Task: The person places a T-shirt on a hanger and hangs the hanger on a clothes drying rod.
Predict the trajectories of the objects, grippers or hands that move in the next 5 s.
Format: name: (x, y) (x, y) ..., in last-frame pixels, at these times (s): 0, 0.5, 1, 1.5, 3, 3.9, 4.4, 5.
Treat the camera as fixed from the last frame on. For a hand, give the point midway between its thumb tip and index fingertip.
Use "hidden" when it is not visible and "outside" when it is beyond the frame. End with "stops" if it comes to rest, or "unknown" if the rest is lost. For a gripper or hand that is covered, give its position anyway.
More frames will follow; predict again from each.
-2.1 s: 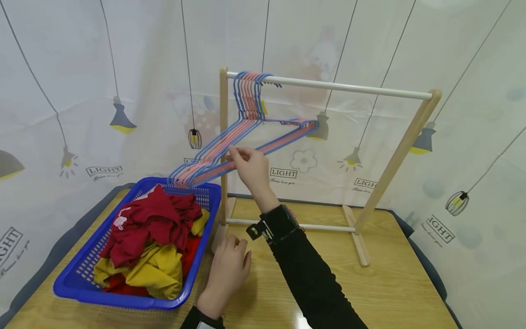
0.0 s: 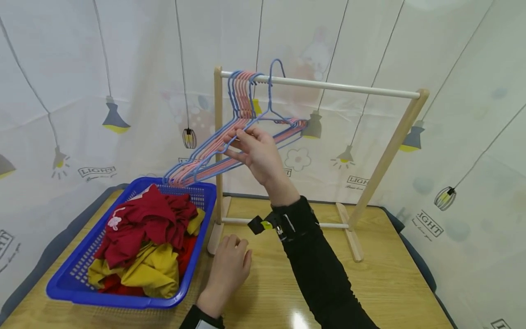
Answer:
blue wire hanger: (268, 116) (274, 129) (284, 127) (295, 166) (306, 218) (313, 216) (313, 219) (319, 221)
dark red printed T-shirt: (147, 224) (147, 224) (147, 224) (147, 224) (147, 224) (147, 224) (153, 222) (159, 228)
left hand: (250, 245) (252, 245) (253, 245) (246, 241) (169, 233) (140, 200) (159, 212) (157, 221)
right hand: (238, 132) (257, 148) (270, 148) (287, 196) (329, 242) (336, 235) (336, 238) (344, 238)

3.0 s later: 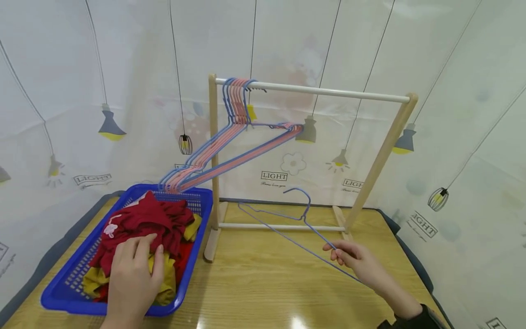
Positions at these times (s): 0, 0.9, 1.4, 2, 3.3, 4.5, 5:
blue wire hanger: (302, 221) (308, 219) (309, 222) (315, 224) (318, 222) (326, 221) (339, 217)
dark red printed T-shirt: (148, 224) (148, 224) (149, 228) (155, 234) (149, 253) (157, 254) (196, 244)
left hand: (165, 239) (136, 207) (155, 218) (153, 227) (161, 232) (156, 242) (188, 218)
right hand: (325, 245) (332, 238) (332, 241) (339, 241) (341, 241) (347, 242) (360, 239)

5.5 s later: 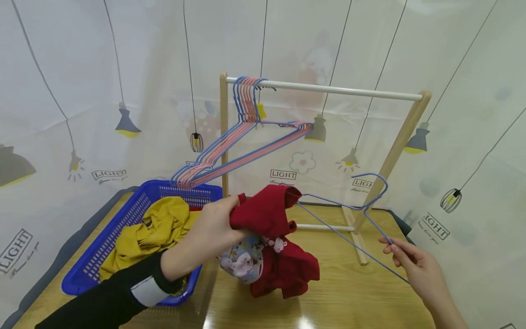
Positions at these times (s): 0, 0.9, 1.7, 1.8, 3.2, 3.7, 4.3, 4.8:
blue wire hanger: (361, 210) (355, 212) (352, 213) (352, 212) (363, 213) (363, 214) (378, 221) (387, 224)
dark red printed T-shirt: (270, 242) (270, 281) (267, 282) (267, 281) (267, 287) (266, 289) (262, 278) (255, 267)
left hand: (248, 221) (257, 271) (259, 238) (261, 239) (264, 252) (265, 254) (262, 220) (252, 203)
right hand: (380, 238) (374, 238) (373, 238) (372, 238) (379, 240) (380, 240) (395, 244) (402, 247)

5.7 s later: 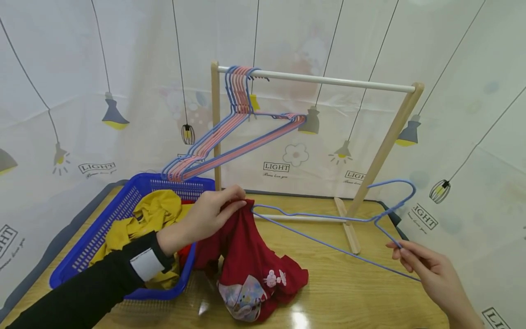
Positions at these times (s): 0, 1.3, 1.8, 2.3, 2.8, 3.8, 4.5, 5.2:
blue wire hanger: (371, 221) (372, 220) (373, 220) (366, 221) (346, 225) (316, 223) (314, 220) (316, 218)
dark red printed T-shirt: (248, 261) (247, 261) (248, 261) (248, 262) (253, 262) (264, 262) stops
left hand: (247, 201) (244, 201) (245, 202) (250, 204) (262, 206) (297, 210) (301, 215) (286, 207)
right hand: (389, 242) (389, 240) (390, 241) (385, 243) (367, 243) (340, 239) (337, 238) (336, 237)

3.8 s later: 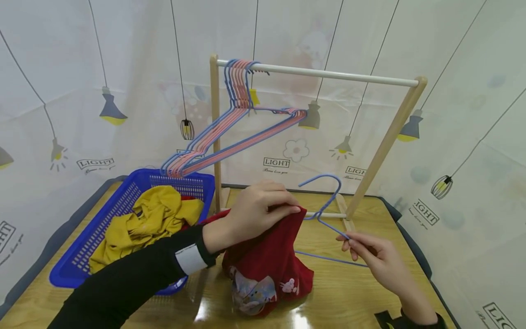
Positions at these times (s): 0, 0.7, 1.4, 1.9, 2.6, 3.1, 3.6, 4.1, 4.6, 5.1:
blue wire hanger: (316, 219) (314, 216) (316, 215) (304, 207) (276, 180) (271, 181) (256, 176) (238, 170) (232, 177) (241, 187)
dark red printed T-shirt: (265, 259) (266, 259) (265, 256) (260, 253) (248, 239) (246, 239) (245, 240) (248, 236) (247, 235) (251, 237)
left hand: (297, 207) (301, 212) (286, 204) (264, 208) (238, 192) (229, 192) (217, 191) (205, 190) (197, 193) (204, 200)
right hand: (340, 236) (337, 234) (337, 233) (327, 225) (330, 229) (279, 241) unknown

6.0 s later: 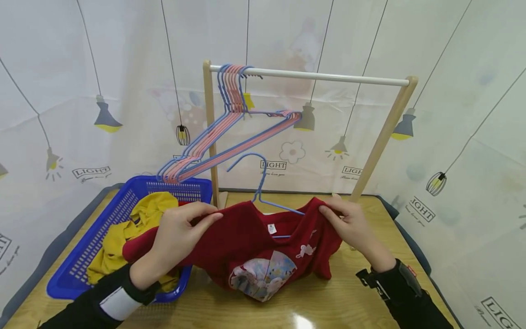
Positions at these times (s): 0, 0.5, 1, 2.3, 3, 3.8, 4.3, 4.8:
blue wire hanger: (259, 201) (266, 206) (272, 208) (280, 208) (291, 202) (302, 198) (306, 197) (286, 202)
dark red printed T-shirt: (251, 247) (256, 252) (258, 253) (263, 255) (261, 253) (258, 251) (256, 248) (259, 255)
left hand: (223, 213) (232, 218) (237, 219) (237, 215) (206, 212) (181, 215) (180, 216) (222, 206)
right hand: (317, 207) (305, 210) (297, 215) (297, 217) (307, 212) (316, 210) (319, 208) (303, 211)

